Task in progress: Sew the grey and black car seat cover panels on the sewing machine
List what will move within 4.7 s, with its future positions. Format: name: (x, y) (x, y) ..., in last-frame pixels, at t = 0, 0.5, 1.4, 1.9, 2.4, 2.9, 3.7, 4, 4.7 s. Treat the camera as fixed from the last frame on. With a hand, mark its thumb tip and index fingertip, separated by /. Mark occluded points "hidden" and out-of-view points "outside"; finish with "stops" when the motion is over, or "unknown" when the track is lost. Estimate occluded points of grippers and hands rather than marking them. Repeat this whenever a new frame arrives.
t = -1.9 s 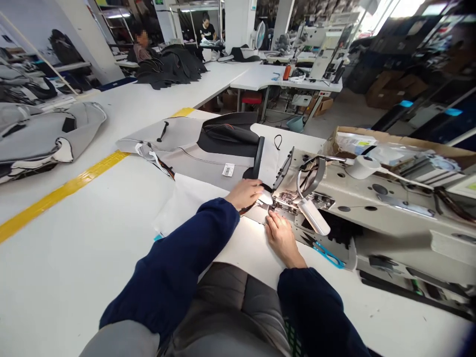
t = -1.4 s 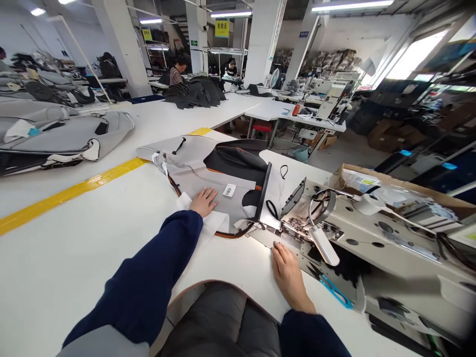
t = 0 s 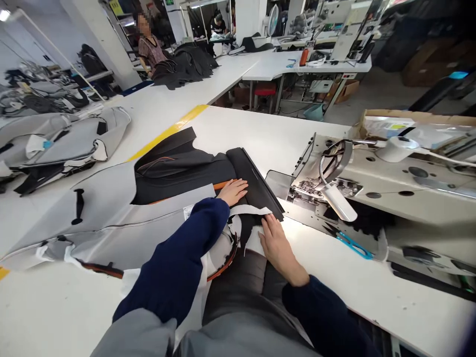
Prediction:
grey and black car seat cover: (152, 210) (152, 213) (157, 208) (160, 207) (161, 195) (156, 210) (166, 212) (167, 212) (178, 216)
left hand: (245, 190)/(248, 186) (208, 194)/(206, 176) (231, 207)/(237, 204) (230, 193)/(226, 194) (255, 176)/(255, 176) (237, 178)/(238, 181) (262, 197)/(269, 203) (263, 199)/(271, 203) (273, 199)/(283, 200)
right hand: (261, 235)/(260, 221) (257, 231)/(258, 218) (246, 225)/(248, 212) (253, 219)/(250, 208) (250, 219)/(248, 206) (253, 207)/(247, 196) (253, 214)/(253, 204) (254, 214)/(253, 205) (268, 212)/(266, 210)

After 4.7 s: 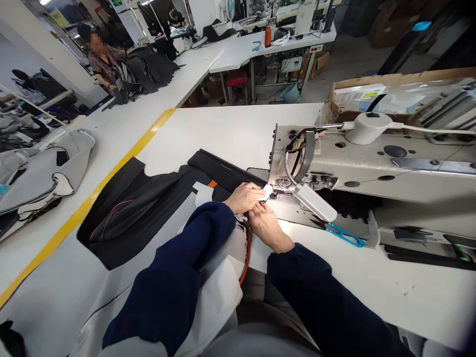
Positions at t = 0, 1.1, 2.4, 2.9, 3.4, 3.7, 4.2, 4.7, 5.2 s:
grey and black car seat cover: (149, 246) (149, 250) (156, 250) (161, 248) (160, 239) (162, 246) (163, 246) (166, 246) (167, 245)
left hand: (255, 199)/(265, 198) (266, 202)/(271, 202) (268, 204)/(270, 204) (267, 207)/(261, 209) (251, 192)/(243, 200) (252, 209)/(259, 207) (264, 209)/(268, 212) (264, 206)/(274, 205) (262, 212)/(274, 210)
right hand: (251, 214)/(249, 212) (260, 219)/(257, 217) (268, 217)/(261, 212) (267, 220)/(261, 213) (266, 215)/(264, 220) (274, 225)/(269, 228) (276, 222)/(273, 229) (279, 215)/(276, 221) (279, 214)/(276, 222)

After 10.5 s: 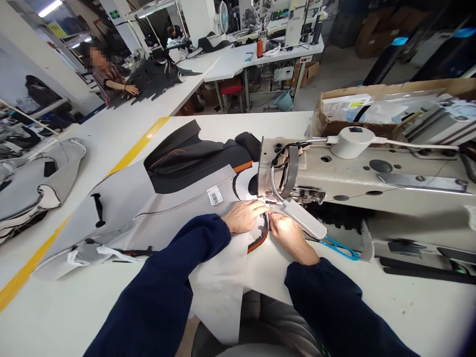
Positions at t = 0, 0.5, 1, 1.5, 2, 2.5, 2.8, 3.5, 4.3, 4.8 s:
left hand: (256, 215)/(269, 210) (259, 212)/(266, 209) (269, 224)/(265, 210) (273, 223)/(265, 210) (271, 229)/(267, 210) (261, 224)/(268, 211) (261, 221)/(267, 214) (260, 218)/(267, 214) (257, 215)/(264, 214) (257, 212)/(264, 215)

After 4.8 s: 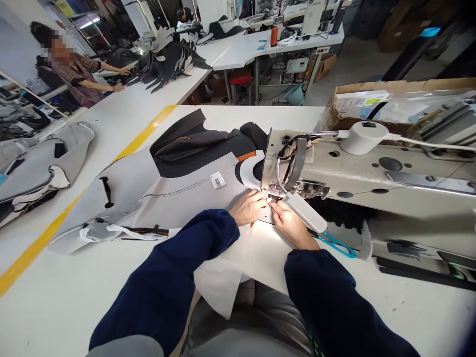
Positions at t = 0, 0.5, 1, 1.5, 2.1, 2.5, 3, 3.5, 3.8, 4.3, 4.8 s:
grey and black car seat cover: (178, 188) (179, 186) (181, 185) (179, 185) (178, 186) (159, 190) (131, 231) (93, 241) (101, 232) (21, 242) (116, 236)
left hand: (259, 206)/(266, 209) (257, 200)/(266, 202) (258, 199)/(264, 203) (261, 202)/(262, 202) (253, 205)/(257, 203) (205, 220)/(203, 228) (185, 259)/(192, 260) (173, 215)/(173, 213) (189, 209)/(192, 201) (142, 195)/(143, 201) (218, 212)/(223, 214)
right hand: (276, 210)/(269, 204) (274, 209)/(269, 203) (274, 208)/(269, 203) (275, 209)/(270, 204) (280, 211)/(273, 206) (252, 220)/(239, 208) (227, 213)/(227, 213) (211, 213)/(208, 204) (164, 318)/(164, 303) (144, 232)/(146, 224) (231, 235)/(228, 229)

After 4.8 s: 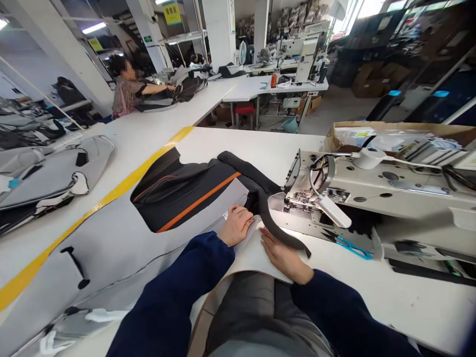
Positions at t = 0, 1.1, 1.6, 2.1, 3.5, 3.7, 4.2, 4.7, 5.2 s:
grey and black car seat cover: (160, 236) (171, 240) (176, 237) (168, 250) (171, 244) (171, 243) (169, 248) (176, 226) (196, 212)
left hand: (252, 217)/(254, 220) (298, 241)/(283, 232) (241, 235)/(238, 225) (251, 324)/(249, 306) (285, 247)/(281, 246) (271, 233)/(268, 235) (256, 236)/(258, 240) (254, 206)/(258, 206) (275, 207)/(276, 208)
right hand: (262, 240)/(257, 234) (252, 264)/(244, 254) (254, 260)/(247, 243) (252, 272)/(250, 255) (253, 269)/(249, 255) (251, 272)/(252, 256) (256, 271)/(252, 254) (258, 234)/(256, 224) (273, 235)/(273, 229)

